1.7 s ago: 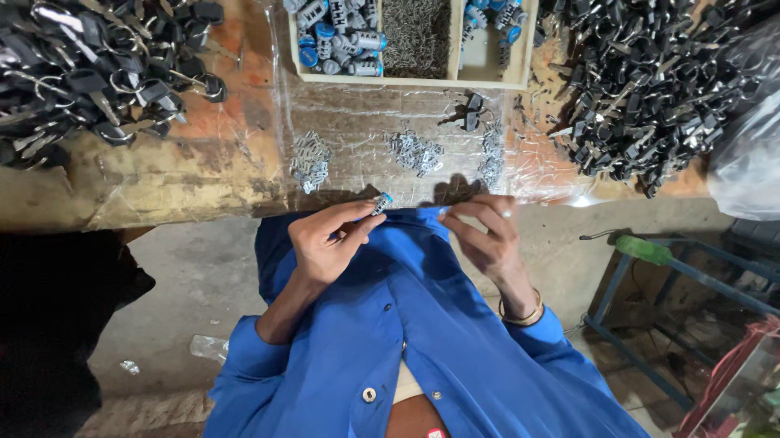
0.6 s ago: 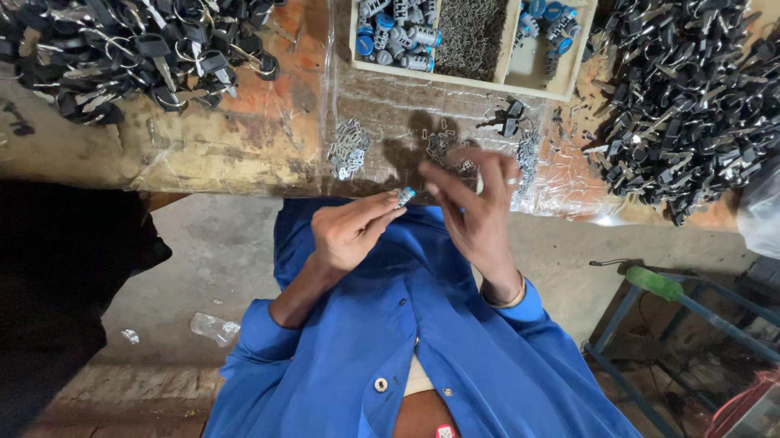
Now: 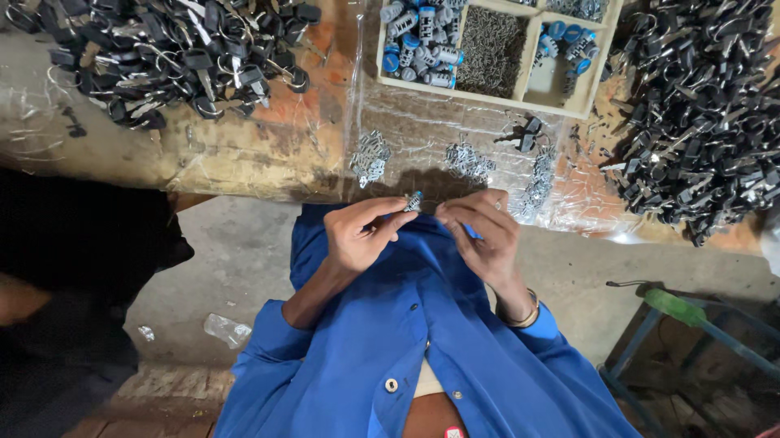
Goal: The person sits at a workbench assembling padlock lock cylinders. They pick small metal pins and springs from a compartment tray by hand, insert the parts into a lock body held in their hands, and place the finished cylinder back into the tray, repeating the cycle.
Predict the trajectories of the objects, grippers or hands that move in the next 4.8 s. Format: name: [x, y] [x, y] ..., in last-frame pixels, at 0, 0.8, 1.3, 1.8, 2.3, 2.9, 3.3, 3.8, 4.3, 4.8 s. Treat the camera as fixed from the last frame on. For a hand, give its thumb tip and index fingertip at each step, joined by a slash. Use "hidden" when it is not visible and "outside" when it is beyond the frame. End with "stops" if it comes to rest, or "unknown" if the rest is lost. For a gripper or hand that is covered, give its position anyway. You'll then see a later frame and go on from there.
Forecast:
blue-capped lock cylinder: [413, 201] [420, 207] [441, 235] [443, 220] [460, 238] hidden hidden hidden hidden hidden
black-headed keys on a ring: [524, 134] [524, 134] [524, 134] [494, 210] [485, 238] hidden hidden hidden hidden hidden
black-headed keys on a ring: hidden hidden hidden hidden hidden hidden hidden hidden [611, 189] [542, 141]
left hand: [407, 217]/[402, 200] [407, 222]/[409, 211] [441, 245]/[440, 229] [441, 221]/[444, 208] [456, 245]/[453, 229] [455, 255]/[453, 231] [489, 213]/[495, 196] [560, 91]/[567, 83] [548, 73]/[555, 74] [565, 78]/[570, 76]
right hand: [438, 219]/[441, 213] [423, 222]/[436, 195] [508, 167]/[527, 146] [488, 222]/[495, 203] [485, 251]/[485, 239] [642, 143]/[683, 111] [636, 147]/[670, 121] [651, 153]/[661, 149] [621, 171]/[640, 176] [567, 158]/[592, 136]

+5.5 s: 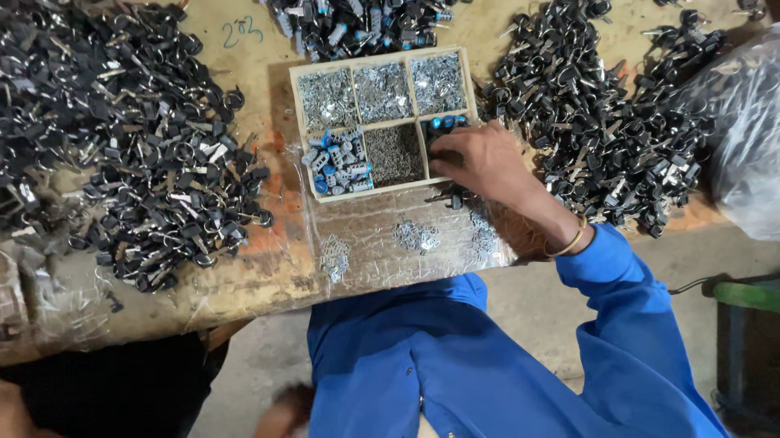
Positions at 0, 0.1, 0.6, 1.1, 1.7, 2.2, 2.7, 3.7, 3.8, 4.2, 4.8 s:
blue-capped lock cylinder: hidden hidden [424, 141] [424, 142] [424, 141] [423, 143] [415, 149] [354, 149] [353, 139] [349, 127] [350, 127]
left hand: [303, 384]/[302, 387] [305, 388]/[305, 391] [311, 394]/[311, 396] [311, 396]/[311, 398] [312, 399]/[310, 401] [308, 405]/[306, 406] [305, 403]/[302, 405] [355, 159]/[350, 140] [356, 149]/[349, 130] [347, 139]/[341, 119] [351, 138]/[342, 121]
right hand: [436, 166]/[438, 151] [435, 168]/[439, 154] [424, 150]/[419, 132] [425, 150]/[421, 131] [426, 151]/[423, 131] [423, 152]/[421, 132] [420, 159]/[419, 137] [373, 154]/[374, 144] [368, 168]/[372, 154] [373, 124]/[370, 113] [364, 123]/[356, 118]

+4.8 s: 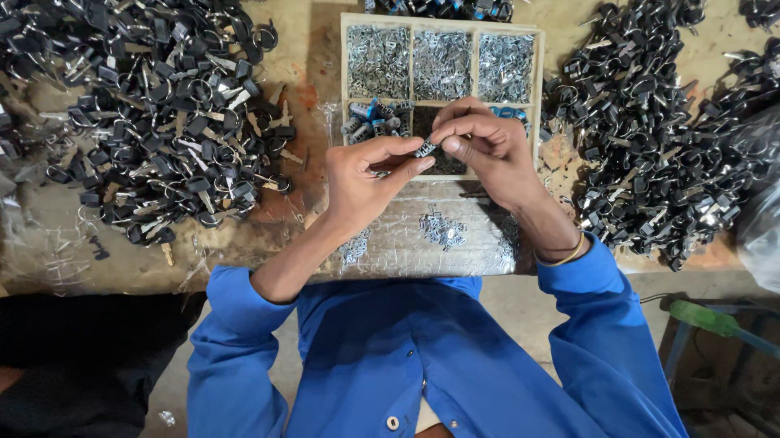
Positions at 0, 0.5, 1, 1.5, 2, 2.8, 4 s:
right hand: [443, 148]/[436, 142] [436, 153]/[435, 140] [436, 154]/[424, 147] [440, 148]/[439, 139] [432, 158]/[424, 153] [433, 157]/[424, 152] [450, 141]/[452, 130]

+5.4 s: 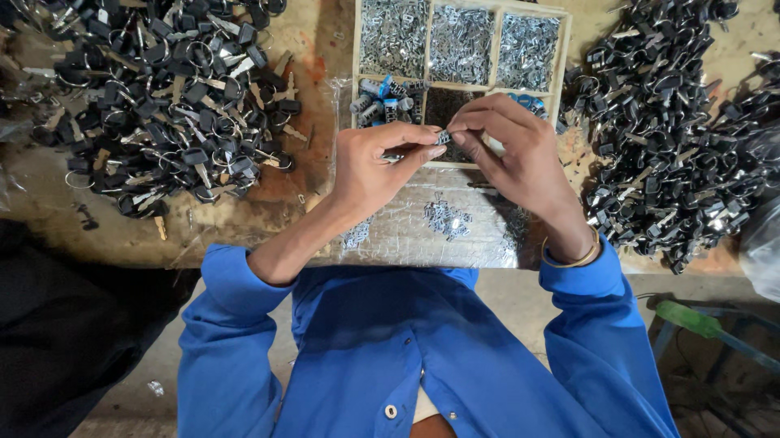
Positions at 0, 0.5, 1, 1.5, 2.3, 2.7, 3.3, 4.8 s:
black-headed keys on a ring: [492, 190] [492, 190] [492, 190] [492, 190] [492, 190] [500, 217] stops
blue-capped lock cylinder: [441, 137] [448, 135] [446, 133] [440, 135] [442, 133] [442, 146] [414, 285] [422, 294]
left hand: [435, 147]/[432, 132] [434, 146]/[432, 133] [433, 146]/[431, 132] [432, 148]/[430, 134] [432, 146]/[428, 133] [434, 158]/[427, 147] [407, 294]/[401, 282] [412, 304]/[411, 294]
right hand: [458, 137]/[458, 125] [467, 136]/[458, 116] [464, 120]/[470, 113] [455, 129]/[453, 119] [480, 154]/[483, 142] [506, 226]/[506, 215] [458, 299]/[474, 275] [438, 304]/[434, 290]

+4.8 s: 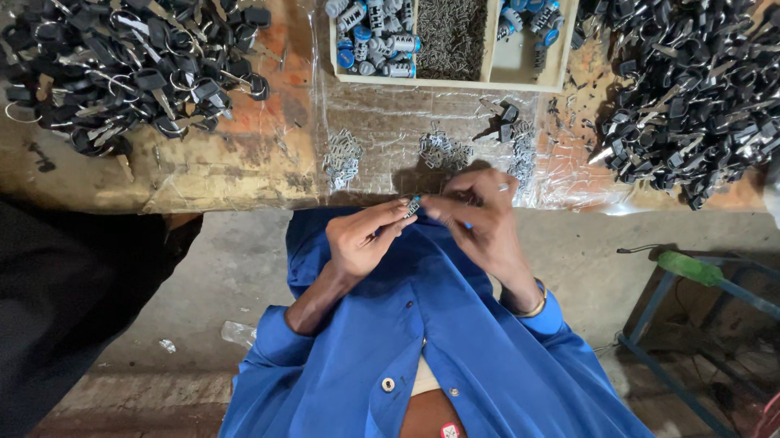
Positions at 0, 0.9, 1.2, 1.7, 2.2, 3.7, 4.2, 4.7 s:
blue-capped lock cylinder: [412, 206] [398, 202] [390, 202] [330, 204] [355, 204] [409, 206] [431, 211] [418, 205]
left hand: [401, 219]/[400, 205] [393, 216]/[388, 203] [382, 215]/[379, 207] [331, 219]/[318, 211] [353, 219]/[344, 206] [398, 222]/[397, 211] [418, 227]/[421, 218] [413, 216]/[405, 204]
right hand: [429, 215]/[425, 196] [415, 214]/[417, 204] [399, 214]/[397, 202] [375, 217]/[368, 206] [365, 215]/[372, 204] [416, 222]/[425, 210] [436, 230]/[445, 217] [474, 216]/[489, 191]

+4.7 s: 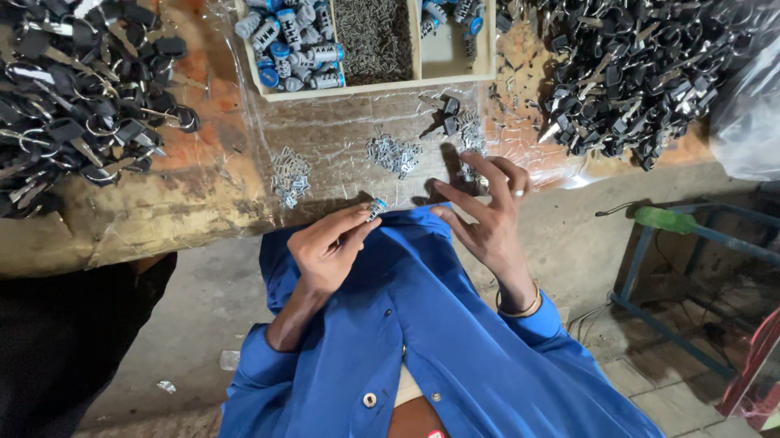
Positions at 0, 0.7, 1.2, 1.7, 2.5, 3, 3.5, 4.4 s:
black-headed keys on a ring: [445, 116] [445, 116] [445, 116] [445, 116] [445, 116] [445, 116] [445, 116] [434, 203]
blue-capped lock cylinder: [375, 209] [372, 208] [372, 212] [372, 212] [371, 209] [371, 213] [383, 229] [371, 225]
left hand: [372, 222]/[362, 211] [371, 224]/[360, 211] [369, 226]/[359, 214] [364, 227]/[362, 221] [369, 222]/[357, 212] [367, 227]/[357, 217] [366, 244]/[374, 234] [369, 228]/[364, 218]
right hand: [432, 211]/[443, 185] [434, 219]/[437, 215] [387, 226]/[395, 209] [380, 231]/[380, 221] [429, 210]/[430, 204] [382, 228]/[383, 223] [379, 247]/[383, 223] [413, 221]/[413, 202]

